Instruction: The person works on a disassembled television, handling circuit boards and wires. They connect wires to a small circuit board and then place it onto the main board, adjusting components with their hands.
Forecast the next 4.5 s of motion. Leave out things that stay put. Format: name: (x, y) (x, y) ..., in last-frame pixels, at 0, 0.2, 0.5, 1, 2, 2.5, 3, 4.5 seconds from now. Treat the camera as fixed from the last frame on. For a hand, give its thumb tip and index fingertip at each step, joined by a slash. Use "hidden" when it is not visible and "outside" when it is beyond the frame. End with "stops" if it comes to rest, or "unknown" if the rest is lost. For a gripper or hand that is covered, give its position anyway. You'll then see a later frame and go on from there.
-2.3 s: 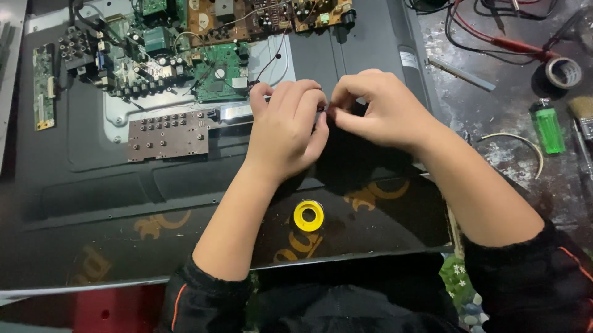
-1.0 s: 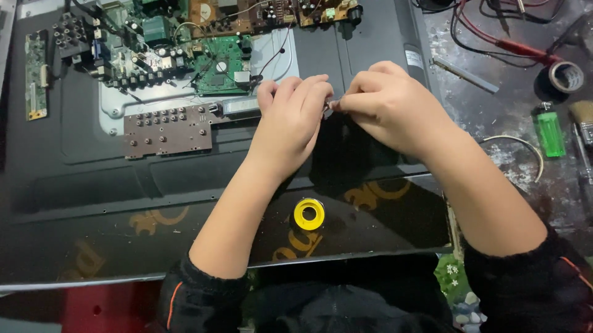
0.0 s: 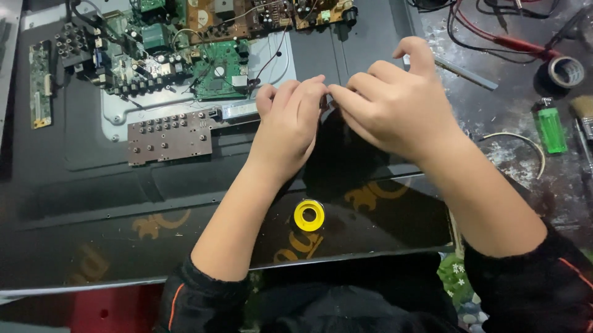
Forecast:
left hand: (301, 109)/(325, 94) (300, 107)/(323, 99) (314, 108)/(324, 99) (315, 113)/(325, 101) (314, 105)/(323, 102) (315, 101)/(321, 102) stops
right hand: (342, 88)/(344, 90) (337, 100)/(352, 106) (340, 112)/(333, 101) (339, 115)/(336, 105) (333, 109)/(344, 105) (335, 104)/(322, 109) (331, 108)/(320, 105) (342, 105)/(328, 109)

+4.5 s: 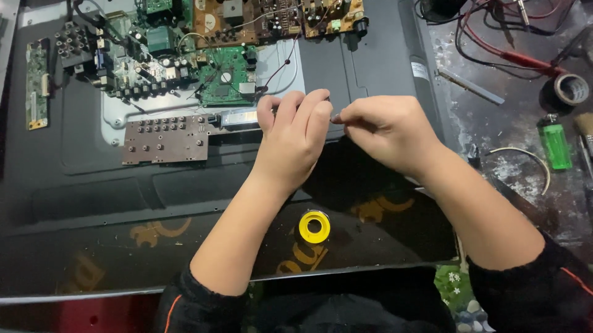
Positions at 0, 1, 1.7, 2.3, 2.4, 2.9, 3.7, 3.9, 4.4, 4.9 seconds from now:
short thin wire: (334, 120) (345, 99) (369, 102) (372, 94) (373, 92) (362, 105) (358, 88) (348, 89) (348, 96) (348, 101)
left hand: (322, 111)/(328, 110) (320, 107)/(323, 97) (325, 121)/(295, 101) (323, 118)/(296, 99) (323, 117)/(296, 97) (329, 123)/(299, 95) (312, 112)/(308, 90) (311, 114)/(308, 91) (314, 114)/(308, 96) (317, 114)/(309, 97)
right hand: (350, 117)/(336, 121) (352, 109)/(337, 113) (347, 109)/(344, 99) (350, 100)/(347, 88) (352, 98)/(349, 87) (358, 88)/(351, 62) (355, 98)/(338, 85) (350, 100)/(336, 83) (346, 108)/(325, 95) (345, 100)/(341, 90)

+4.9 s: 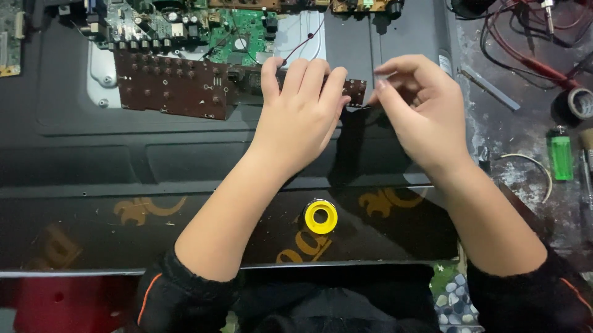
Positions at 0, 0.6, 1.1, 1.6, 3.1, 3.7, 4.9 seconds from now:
long brown circuit board with buttons and display: (242, 87) (246, 88) (251, 98) stops
short thin wire: (382, 84) (389, 82) (379, 81) (365, 85) (368, 79) (366, 81) (362, 88)
left hand: (343, 95)/(337, 75) (347, 99)/(340, 74) (308, 77)/(310, 71) (226, 33)/(245, 29) (329, 100)/(312, 97) (260, 66)/(289, 62) (302, 85)/(308, 84)
right hand: (380, 82)/(376, 71) (391, 75)/(387, 71) (381, 78)/(377, 76) (373, 88)/(365, 84) (376, 81)/(370, 78) (378, 91)/(366, 80) (370, 88)/(360, 79)

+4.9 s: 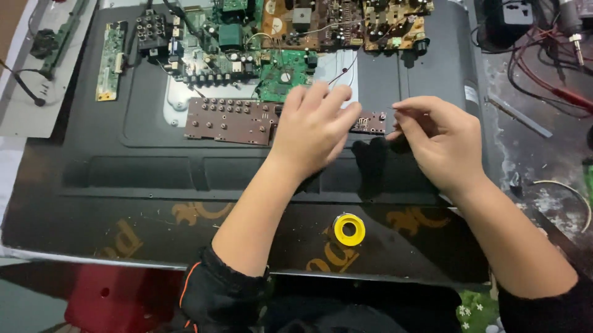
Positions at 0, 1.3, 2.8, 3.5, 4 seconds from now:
long brown circuit board with buttons and display: (284, 123) (265, 125) (259, 120) (255, 124) (255, 124)
short thin wire: (394, 116) (364, 117) (362, 121) (364, 119) (365, 116)
left hand: (340, 113)/(345, 112) (293, 131)/(289, 110) (253, 125)/(265, 106) (284, 94)/(277, 109) (304, 95)/(291, 104)
right hand: (401, 116)/(392, 108) (371, 118)/(364, 113) (370, 125)/(358, 121) (373, 121)/(364, 113) (370, 114)/(366, 108)

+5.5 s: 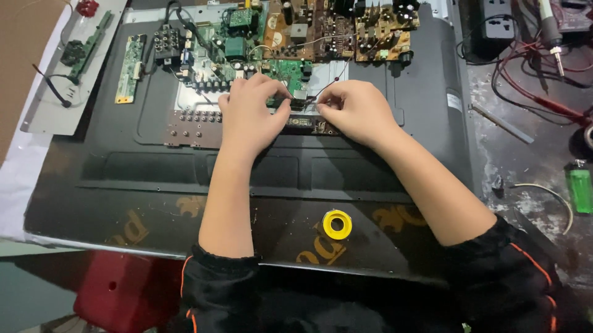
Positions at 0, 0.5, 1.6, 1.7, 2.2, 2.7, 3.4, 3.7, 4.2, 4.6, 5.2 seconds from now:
left hand: (287, 101)/(288, 100) (286, 92)/(290, 94) (289, 100)/(287, 92) (290, 101)/(287, 87) (292, 103)/(286, 80) (293, 105)/(288, 81) (289, 92)/(283, 99) (286, 94)/(282, 107) (297, 99)/(293, 105) (299, 96)/(293, 101) (304, 94)/(298, 99)
right hand: (321, 105)/(318, 102) (321, 104)/(314, 101) (321, 102)/(313, 102) (322, 101)/(314, 100) (324, 99)/(315, 99) (325, 98)/(317, 98) (325, 94)/(317, 93) (324, 101)/(321, 102) (321, 103)/(325, 103) (324, 102)/(320, 101) (326, 92)/(317, 92)

